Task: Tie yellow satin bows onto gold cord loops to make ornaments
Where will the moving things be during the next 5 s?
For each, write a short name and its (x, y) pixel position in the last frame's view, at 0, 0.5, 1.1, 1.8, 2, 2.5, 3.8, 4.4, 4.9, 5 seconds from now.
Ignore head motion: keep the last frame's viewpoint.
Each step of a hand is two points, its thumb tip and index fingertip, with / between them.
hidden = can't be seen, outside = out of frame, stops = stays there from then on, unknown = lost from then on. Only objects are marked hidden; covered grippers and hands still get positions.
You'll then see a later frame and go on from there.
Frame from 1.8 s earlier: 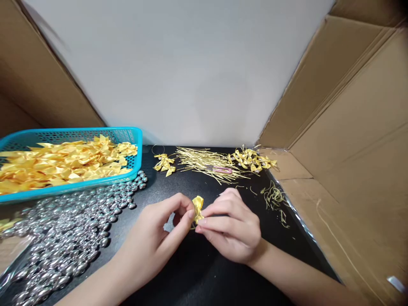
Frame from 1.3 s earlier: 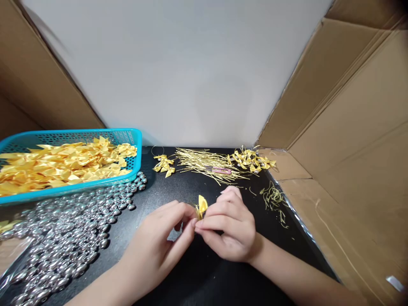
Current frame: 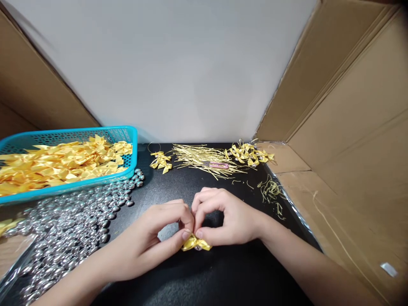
yellow satin bow with gold cord loop: (196, 243) (193, 236) (194, 243) (194, 235) (193, 231) (196, 218) (169, 181) (181, 170) (187, 191) (187, 192)
left hand: (187, 228)/(185, 244) (187, 224)/(185, 240) (186, 225)/(185, 240) (186, 222)/(185, 236) (187, 219)/(185, 234) (184, 214)/(181, 228) (171, 188)/(172, 184) (183, 159)/(178, 166) (189, 184)/(182, 193) (188, 186)/(181, 194)
right hand: (194, 237)/(201, 240) (195, 226)/(198, 231) (191, 235)/(198, 237) (195, 229)/(199, 233) (196, 226)/(200, 230) (198, 205)/(201, 209) (210, 184)/(202, 171) (192, 199)/(195, 175) (201, 183)/(201, 190) (198, 189)/(199, 184)

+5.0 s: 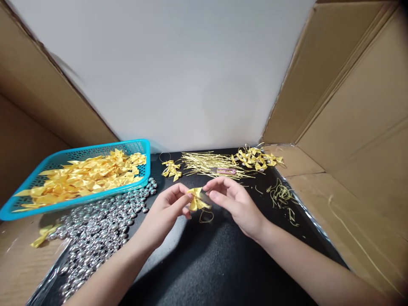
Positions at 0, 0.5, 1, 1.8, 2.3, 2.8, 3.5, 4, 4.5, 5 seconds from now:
yellow satin bow with gold cord loop: (197, 199) (193, 201) (195, 203) (194, 202) (198, 205) (194, 204) hidden (139, 137) (157, 140) (166, 137)
left hand: (198, 193)/(191, 200) (193, 195)/(194, 191) (198, 198)/(195, 196) (190, 206)/(196, 201) (191, 214)/(202, 210) (191, 214)/(202, 212) unknown
right hand: (207, 196)/(208, 191) (205, 215)/(205, 216) (201, 211)/(201, 217) (206, 209)/(204, 215) (200, 208)/(204, 212) (201, 215)/(202, 224) unknown

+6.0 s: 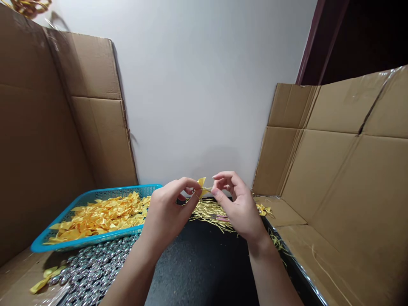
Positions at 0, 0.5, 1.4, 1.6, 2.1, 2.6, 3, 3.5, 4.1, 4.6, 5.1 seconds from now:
yellow satin bow with gold cord loop: (201, 186) (202, 186) (202, 188) (203, 190) (202, 191) (204, 191) (205, 188) (205, 187) (209, 198) stops
left hand: (199, 190)/(199, 193) (199, 190)/(202, 190) (198, 192)/(201, 191) (198, 193)/(201, 190) (198, 193)/(200, 192) (199, 194)/(203, 192) (203, 195)/(204, 193) (204, 195)/(206, 197) (206, 196)/(207, 201) stops
right hand: (213, 188)/(213, 181) (221, 189)/(219, 189) (207, 198)/(207, 202) (211, 195)/(208, 212) (213, 198)/(218, 207) (219, 189)/(217, 191) (212, 197)/(213, 194) (214, 195)/(211, 188) (216, 199)/(211, 202) (219, 199)/(215, 201) (233, 191)/(235, 194)

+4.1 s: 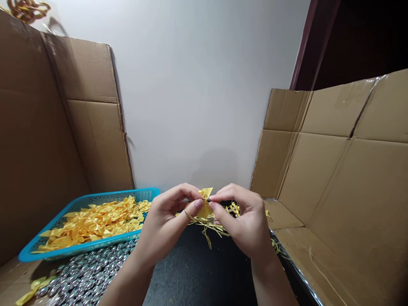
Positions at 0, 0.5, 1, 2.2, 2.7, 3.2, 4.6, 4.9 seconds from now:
left hand: (202, 201)/(203, 206) (204, 200)/(204, 207) (204, 200)/(204, 206) (204, 203)/(206, 207) (204, 203)/(210, 201) (203, 206)/(210, 205) (204, 208)/(208, 209) (205, 207)/(208, 207)
right hand: (212, 203)/(207, 206) (216, 203)/(211, 205) (229, 195)/(230, 198) (221, 205)/(214, 209) (222, 204)/(218, 209) (226, 200)/(223, 203) (222, 204)/(219, 211) (220, 204)/(219, 210)

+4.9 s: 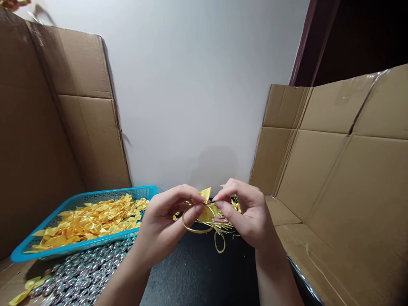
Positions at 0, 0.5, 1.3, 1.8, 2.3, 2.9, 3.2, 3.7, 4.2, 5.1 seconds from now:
left hand: (202, 205)/(205, 205) (199, 207)/(201, 211) (202, 206)/(202, 210) (203, 205)/(203, 211) (201, 207)/(201, 210) (202, 207)/(202, 211) (201, 206)/(200, 211) (200, 208)/(199, 209) stops
right hand: (218, 202)/(216, 208) (217, 203)/(215, 210) (212, 204)/(212, 207) (211, 206)/(212, 208) stops

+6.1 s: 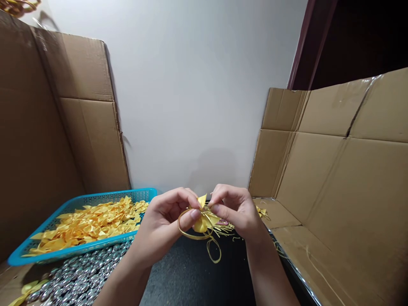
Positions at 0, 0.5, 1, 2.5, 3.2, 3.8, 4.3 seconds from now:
yellow satin bow with gold cord loop: (203, 214) (204, 216) (205, 217) (202, 198) (197, 195) (200, 200) (187, 247)
left hand: (202, 210)/(199, 213) (203, 209)/(200, 213) (205, 212)/(202, 215) (201, 205)/(205, 207) (198, 201)/(200, 201) (200, 197)/(198, 202) (191, 235)/(193, 236)
right hand: (209, 208)/(210, 211) (209, 209)/(210, 211) (207, 211)/(208, 214) (208, 209)/(203, 190) (206, 207)/(204, 209) (233, 189)/(233, 182) (202, 215)/(200, 213)

